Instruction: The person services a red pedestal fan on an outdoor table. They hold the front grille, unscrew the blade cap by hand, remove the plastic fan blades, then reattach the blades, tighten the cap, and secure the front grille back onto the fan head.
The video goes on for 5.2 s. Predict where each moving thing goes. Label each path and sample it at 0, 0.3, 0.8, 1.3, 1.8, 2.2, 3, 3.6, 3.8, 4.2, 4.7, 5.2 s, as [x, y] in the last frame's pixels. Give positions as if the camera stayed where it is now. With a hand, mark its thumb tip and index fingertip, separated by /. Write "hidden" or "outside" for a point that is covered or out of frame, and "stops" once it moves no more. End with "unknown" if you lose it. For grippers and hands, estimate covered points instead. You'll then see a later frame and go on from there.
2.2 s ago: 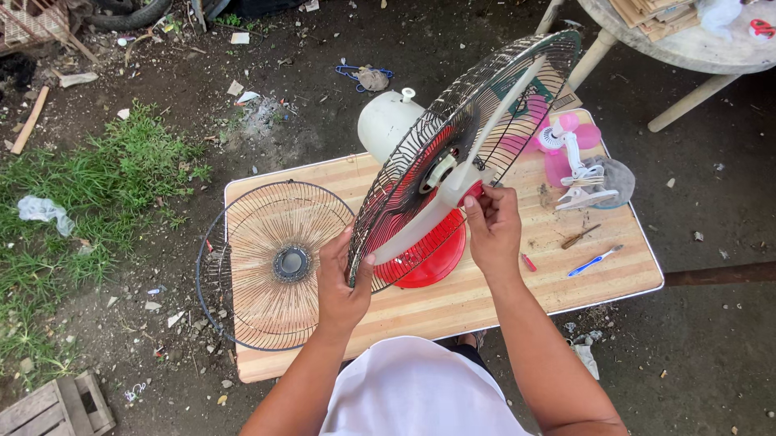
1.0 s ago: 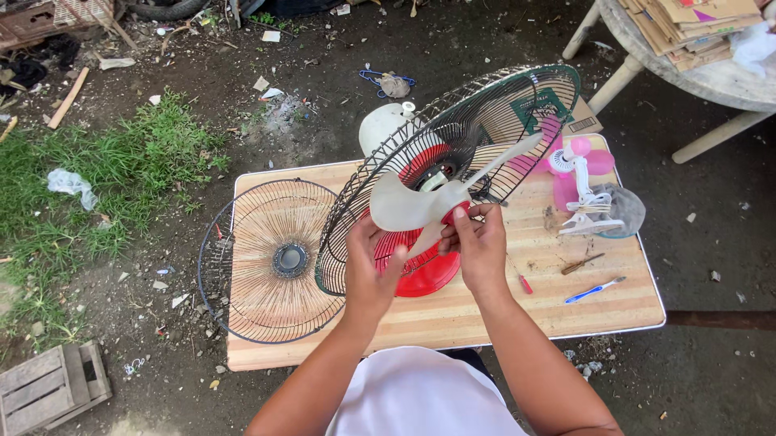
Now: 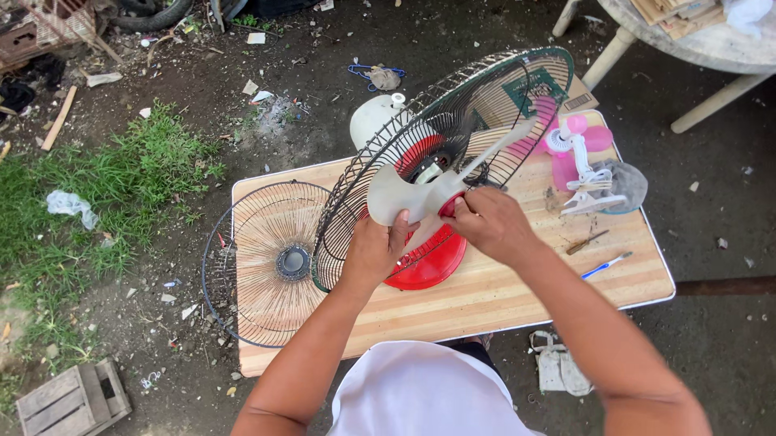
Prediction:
white plastic fan blades: [439, 193] [438, 196] [445, 201] [448, 199] [446, 196] [444, 200] [444, 199] [445, 205] [442, 208] [433, 198] stops
left hand: [405, 212]/[405, 206] [404, 215]/[407, 209] [407, 228]/[414, 217] [413, 229]/[417, 221] [411, 222]/[415, 214] [406, 225]/[413, 214] [409, 229]/[413, 222] [405, 233]/[412, 221] [398, 237]/[404, 223] [419, 272]/[413, 261] [495, 283]/[486, 277] [506, 300]/[493, 292]
right hand: [450, 222]/[457, 209] [444, 221]/[462, 203] [461, 212]/[464, 217] [455, 218]/[470, 210] [452, 219]/[466, 204] [457, 212]/[468, 208] [457, 212]/[465, 212] [451, 221]/[466, 215] [445, 251]/[456, 237] [520, 304]/[526, 290] [614, 186]/[620, 158] [608, 177]/[617, 169]

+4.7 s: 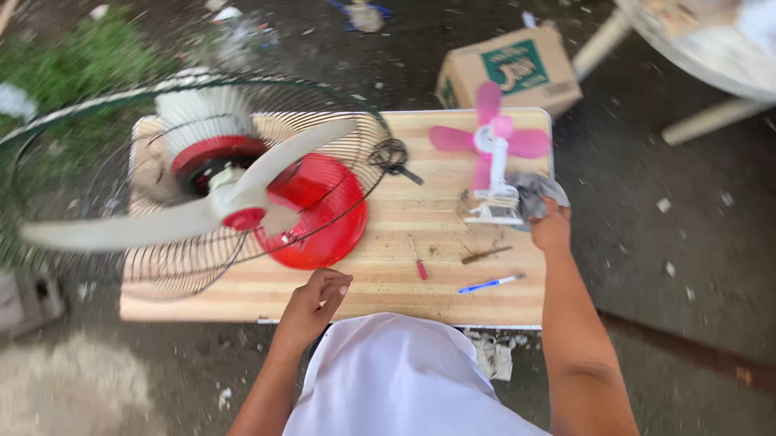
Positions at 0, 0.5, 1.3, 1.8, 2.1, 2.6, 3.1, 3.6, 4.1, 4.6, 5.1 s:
red fan with white motor and rear grille: [221, 167] [221, 167] [220, 159] [231, 159] [226, 162] [239, 157] [224, 159] [233, 160] [222, 176] [215, 172] [192, 149]
white plastic fan blades: [235, 201] [235, 201] [235, 196] [228, 197] [234, 200] [244, 197] [234, 194] [241, 199] [230, 216] [226, 210] [201, 186]
gray rag: [540, 196] [527, 214] [366, 202] [307, 205] [324, 219] [318, 223] [300, 189] [348, 213] [453, 292] [537, 240] [515, 237]
left hand: [342, 290]/[340, 280] [354, 307]/[348, 295] [203, 227]/[186, 208] [205, 201]/[224, 205] [201, 200]/[224, 206] [205, 197]/[226, 192] [204, 198]/[228, 200] [208, 201]/[230, 197] [178, 222]/[198, 214] [175, 230]/[190, 217] [237, 254]/[242, 255]
right hand: [525, 208]/[539, 180] [527, 196]/[539, 189] [379, 216]/[392, 207] [304, 218]/[292, 222] [319, 225]/[317, 222] [312, 222]/[309, 215] [268, 233]/[253, 224] [326, 240]/[314, 236] [491, 276]/[496, 274] [563, 233]/[569, 225] [441, 252]/[443, 251]

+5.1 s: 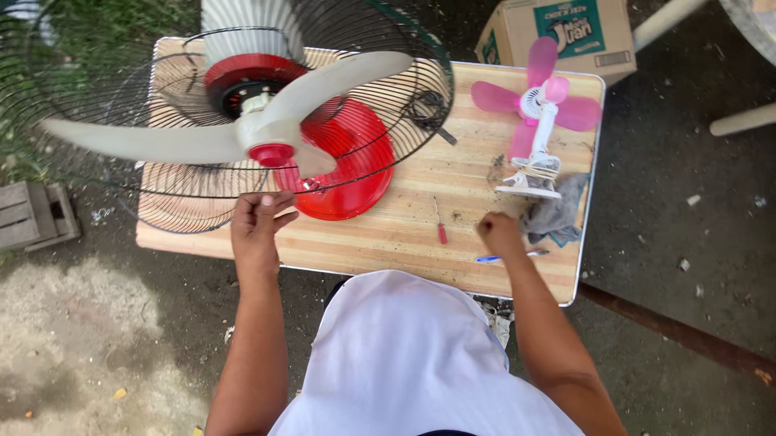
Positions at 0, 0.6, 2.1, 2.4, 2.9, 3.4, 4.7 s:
black wire front grille: [194, 151] [194, 151] [61, 137] outside outside [46, 253] [398, 88]
left hand: [268, 195]/[272, 197] [237, 218]/[241, 201] [80, 210]/[61, 206] outside outside [52, 412]/[55, 414] [61, 242]/[143, 193]
right hand: [474, 217]/[476, 217] [405, 249]/[413, 242] [379, 248]/[385, 241] [373, 251]/[378, 242] [330, 218]/[328, 211] [244, 214]/[206, 208] [521, 193]/[466, 130]

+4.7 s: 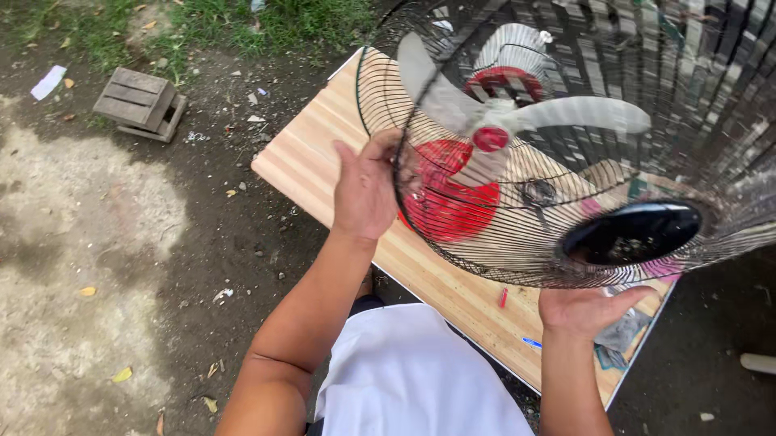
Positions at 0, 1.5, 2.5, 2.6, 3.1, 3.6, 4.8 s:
red fan with white motor and rear grille: [503, 92] [503, 92] [503, 92] [503, 92] [503, 92] [503, 92] [500, 112]
black wire front grille: [612, 170] [482, 245] [505, 151] [506, 147] [490, 151] stops
left hand: [337, 138]/[405, 139] [446, 172]/[433, 176] [331, 90]/[342, 91] [332, 86]/[343, 89] [323, 98]/[336, 100] [321, 103]/[334, 106] [326, 115]/[326, 110]
right hand: [654, 293]/[613, 229] [642, 295]/[617, 268] [638, 232]/[622, 206] [642, 231]/[626, 207] [646, 232]/[621, 207] [648, 231]/[622, 207] [636, 222]/[627, 220]

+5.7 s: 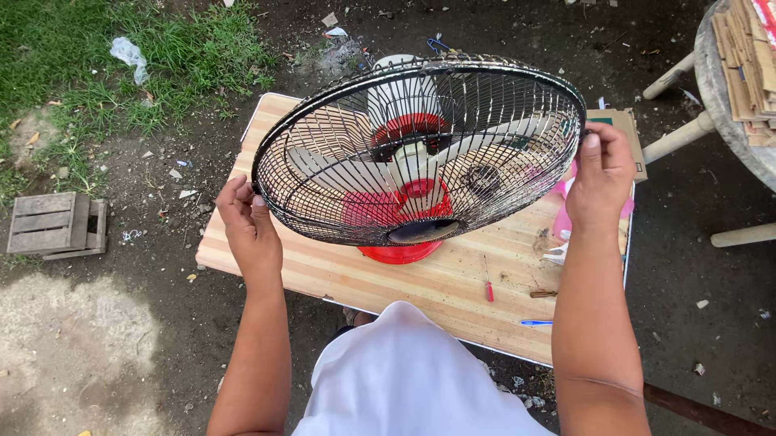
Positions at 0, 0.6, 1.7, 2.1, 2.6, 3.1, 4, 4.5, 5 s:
black wire front grille: [420, 166] [432, 157] [442, 156] [425, 164] [416, 172] [436, 155] [439, 154] stops
left hand: [259, 196]/[245, 177] [270, 191]/[264, 172] [274, 178]/[273, 174] [265, 184]/[254, 181] [254, 196]/[258, 191] [268, 177]/[256, 157] [267, 194]/[275, 181] [345, 209]/[350, 198] [351, 206]/[363, 195]
right hand: [590, 135]/[587, 126] [589, 136]/[579, 135] [586, 143]/[575, 145] [586, 154]/[583, 135] [570, 182]/[590, 138] [541, 184]/[603, 131] [550, 181]/[597, 132] [556, 180]/[602, 131] [562, 183]/[603, 137]

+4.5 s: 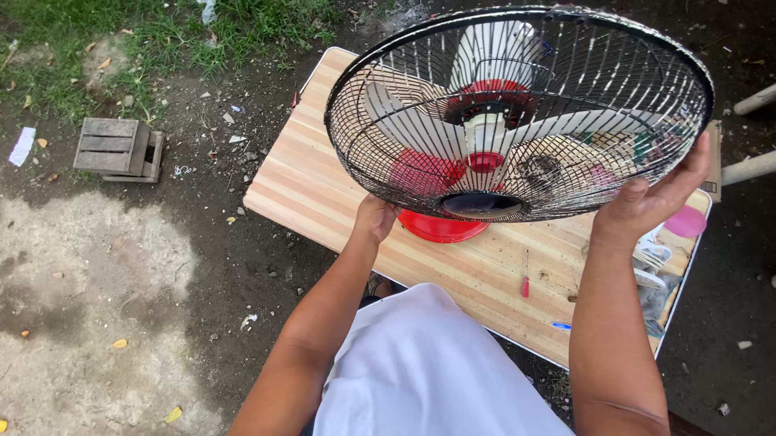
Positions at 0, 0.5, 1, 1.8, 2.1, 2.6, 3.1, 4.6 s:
red fan with white motor and rear grille: [490, 107] [492, 108] [495, 112] [487, 123] [472, 131] [473, 128] [469, 128] [463, 150]
black wire front grille: [509, 133] [511, 137] [517, 140] [497, 155] [476, 161] [481, 163] [478, 162] [428, 205]
left hand: [393, 177]/[400, 168] [400, 176]/[414, 167] [357, 165]/[379, 151] [388, 145]/[402, 136] [338, 129]/[354, 129] [414, 115]/[407, 53] [433, 94]/[411, 54] [391, 95]/[378, 44]
right hand: [635, 183]/[701, 136] [642, 187]/[701, 143] [642, 191]/[699, 146] [626, 203]/[699, 160] [651, 216]/[676, 185] [539, 200]/[527, 188] [566, 215]/[554, 191] [503, 199]/[508, 187]

